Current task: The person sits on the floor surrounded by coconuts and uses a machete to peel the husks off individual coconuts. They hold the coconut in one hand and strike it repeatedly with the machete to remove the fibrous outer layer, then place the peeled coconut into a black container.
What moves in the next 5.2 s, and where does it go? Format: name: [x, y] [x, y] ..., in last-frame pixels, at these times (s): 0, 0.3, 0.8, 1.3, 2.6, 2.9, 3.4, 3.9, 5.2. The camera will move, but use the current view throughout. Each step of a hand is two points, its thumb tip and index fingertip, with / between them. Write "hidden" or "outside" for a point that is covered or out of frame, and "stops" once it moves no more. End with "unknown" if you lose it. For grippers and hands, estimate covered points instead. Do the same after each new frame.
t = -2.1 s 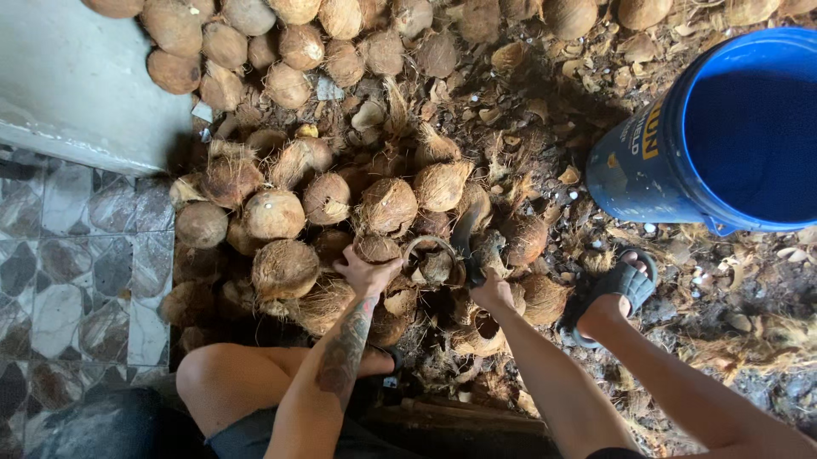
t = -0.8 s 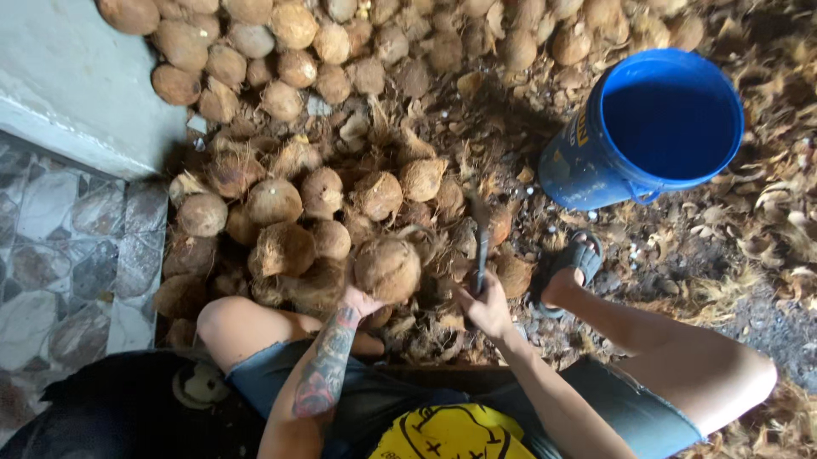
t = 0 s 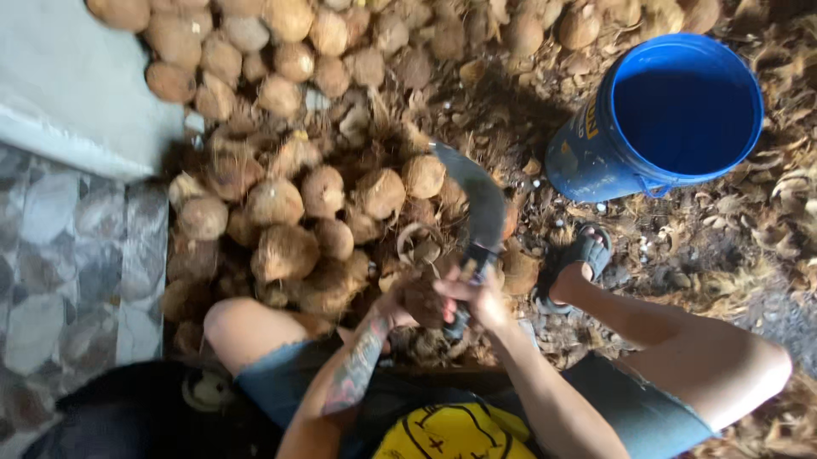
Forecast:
brown coconut: [421, 298] [396, 266] [421, 256] [427, 257] [419, 256] [406, 245] [417, 250] [419, 262] [423, 257]
curved machete: [483, 214] [619, 205] [493, 269] [465, 287] [450, 288] [488, 264] [461, 277] [478, 296] [479, 270]
left hand: [429, 281]/[442, 284] [384, 257]/[403, 259] [392, 239]/[415, 244] [411, 238]/[430, 243] [401, 240]/[428, 239] [381, 235]/[401, 237] [396, 235]/[416, 245] [402, 232]/[404, 244] [402, 233]/[418, 236]
right hand: [439, 288]/[447, 298] [529, 283]/[536, 273] [473, 334]/[478, 339] [474, 344]/[475, 353] [463, 349]/[461, 351] [462, 339]/[471, 345] [461, 341]/[473, 367] [470, 339]/[462, 332] [478, 312]/[495, 324]

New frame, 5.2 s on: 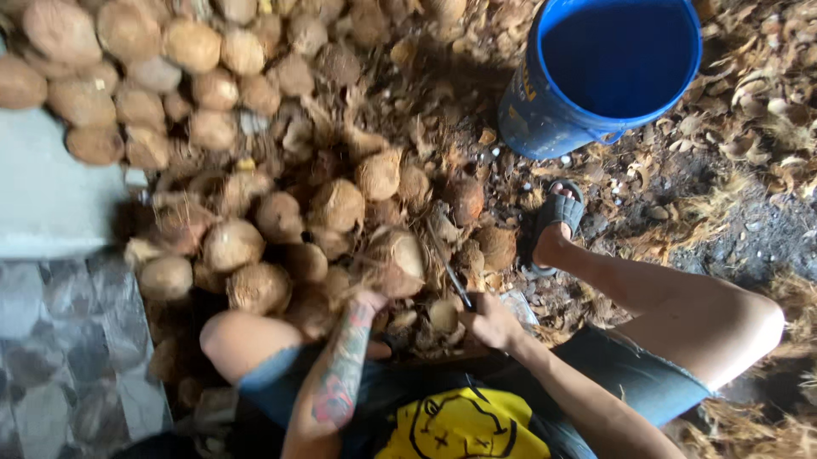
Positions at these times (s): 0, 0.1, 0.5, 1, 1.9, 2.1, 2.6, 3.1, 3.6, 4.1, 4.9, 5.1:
brown coconut: [394, 263] [395, 266] [390, 263] [385, 255] [391, 266] [392, 260] [390, 264] [397, 261] [397, 264] [398, 265] [401, 256] [418, 252]
curved machete: [448, 268] [456, 280] [445, 291] [441, 292] [457, 295] [455, 281] [430, 285] [451, 270] [435, 281] [440, 283] [454, 265] [464, 250]
left hand: [366, 245]/[384, 243] [366, 254]/[384, 250] [362, 258]/[384, 250] [358, 252]/[380, 248] [361, 255]/[385, 254] [360, 257]/[385, 253] [365, 255]/[389, 255] [387, 257]/[394, 242] [374, 256]/[398, 250] [373, 251]/[392, 254] [370, 241]/[394, 243] [397, 230]/[406, 233]
right hand: [457, 310]/[475, 319] [460, 331]/[463, 337] [451, 341]/[466, 356] [451, 367]/[454, 369] [458, 340]/[462, 337] [461, 334]/[464, 335] [454, 336]/[464, 339] [454, 351]/[463, 357] [458, 337]/[460, 343] [454, 333]/[456, 331] [464, 328]/[467, 323] [458, 324]/[467, 319]

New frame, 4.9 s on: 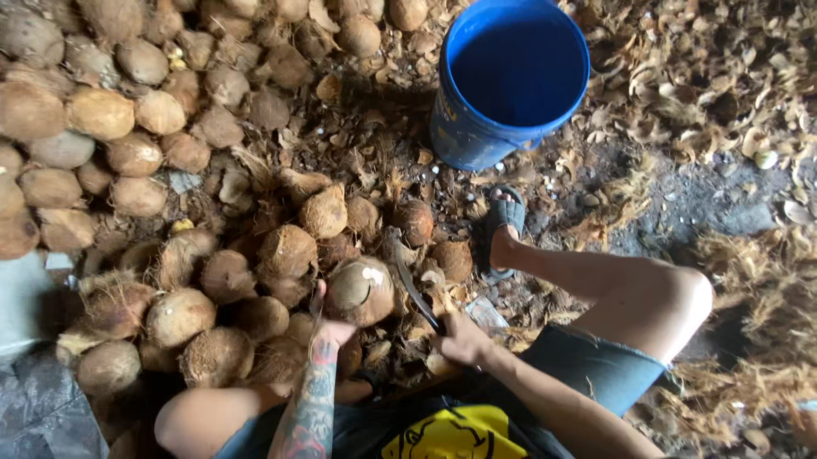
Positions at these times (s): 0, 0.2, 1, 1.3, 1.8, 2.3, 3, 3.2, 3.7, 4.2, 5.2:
brown coconut: [360, 291] [375, 284] [376, 272] [375, 274] [365, 284] [360, 285] [359, 297] [364, 300] [345, 314] [323, 314] [317, 329]
curved machete: [412, 291] [418, 276] [444, 310] [441, 300] [406, 297] [412, 306] [446, 340] [409, 314] [394, 326] [389, 328] [400, 313]
left hand: [325, 282]/[351, 278] [350, 266]/[361, 267] [349, 266]/[364, 260] [346, 269]/[368, 263] [340, 281]/[355, 269] [332, 285]/[356, 274] [332, 294]/[351, 278] [338, 288]/[354, 287] [307, 311]/[326, 303] [287, 324]/[303, 301] [284, 342]/[307, 313]
right hand: [432, 352]/[434, 346] [425, 350]/[433, 343] [448, 350]/[451, 354] [444, 346]/[441, 353] [432, 344]/[435, 354] [431, 352]/[434, 360] [436, 379]/[437, 381] [432, 364]/[445, 364] [433, 386]/[444, 393] [433, 385]/[442, 380] [426, 371]/[429, 374]

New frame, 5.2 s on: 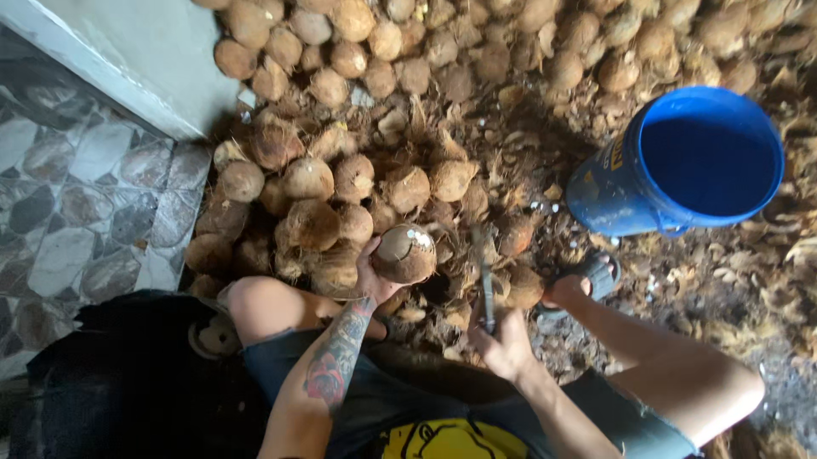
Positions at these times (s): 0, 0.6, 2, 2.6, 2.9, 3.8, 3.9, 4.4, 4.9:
brown coconut: [405, 254] [417, 260] [412, 261] [415, 276] [415, 264] [418, 274] [418, 266] [413, 263] [411, 256]
curved machete: [485, 278] [499, 296] [479, 322] [460, 306] [480, 320] [458, 303] [466, 312] [478, 308] [453, 290]
left hand: [380, 244]/[403, 239] [397, 248]/[413, 244] [381, 241]/[422, 245] [395, 251]/[412, 255] [389, 246]/[401, 249] [402, 249]/[412, 257] [397, 247]/[409, 255] [391, 242]/[418, 244] [389, 238]/[403, 242]
right hand: [476, 335]/[478, 339] [478, 352]/[477, 353] [477, 348]/[476, 364] [461, 357]/[475, 372] [472, 373]/[469, 377] [456, 357]/[463, 363] [457, 358]/[464, 376] [468, 349]/[471, 359] [454, 354]/[461, 362]

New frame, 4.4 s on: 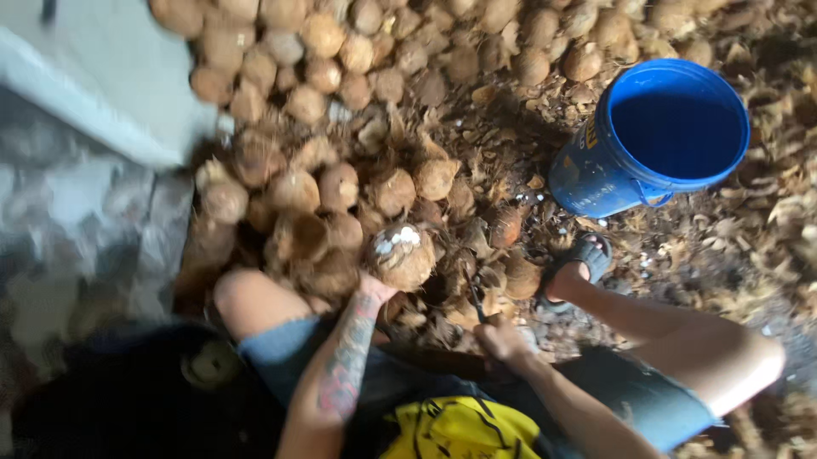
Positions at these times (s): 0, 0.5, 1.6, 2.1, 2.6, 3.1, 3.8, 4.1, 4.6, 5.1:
brown coconut: [402, 256] [400, 253] [403, 259] [402, 262] [398, 260] [404, 263] [414, 258] [410, 269] [409, 271] [404, 266]
curved machete: [474, 296] [446, 280] [451, 290] [457, 280] [462, 289] [464, 302] [477, 289] [492, 318] [561, 323] [441, 287]
left hand: [377, 238]/[405, 237] [375, 237]/[390, 241] [382, 248]/[404, 246] [376, 249]/[399, 244] [373, 245]/[394, 248] [377, 245]/[399, 250] [377, 240]/[400, 244] [388, 252]/[406, 256] [384, 255]/[405, 258] [372, 241]/[394, 244]
right hand: [469, 338]/[474, 349] [456, 344]/[463, 352] [466, 328]/[468, 334] [451, 358]/[461, 375] [464, 333]/[469, 351] [464, 346]/[469, 349] [474, 321]/[481, 341] [466, 328]/[469, 334] [473, 333]/[474, 339] [463, 350]/[471, 355]

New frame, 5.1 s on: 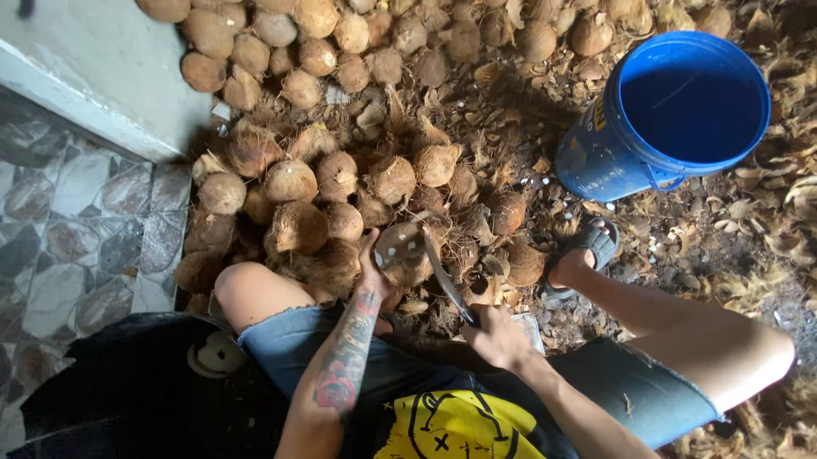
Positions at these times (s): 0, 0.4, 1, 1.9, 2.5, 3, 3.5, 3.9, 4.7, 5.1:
curved machete: [442, 274] [494, 265] [493, 259] [462, 292] [472, 278] [467, 296] [455, 281] [527, 242] [447, 271] [566, 272]
left hand: [371, 228]/[394, 229] [384, 238]/[404, 237] [391, 228]/[401, 236] [368, 236]/[391, 227] [381, 228]/[397, 229] [386, 234]/[405, 239] [386, 236]/[407, 239] [396, 240]/[413, 246] [383, 237]/[396, 242] [394, 233]/[406, 244]
right hand: [463, 338]/[472, 343] [459, 342]/[498, 267] [462, 331]/[466, 334] [464, 324]/[476, 327] [475, 333]/[480, 333] [464, 332]/[478, 344] [471, 332]/[479, 338] [472, 334]/[476, 339] [452, 330]/[456, 332] [476, 326]/[476, 334]

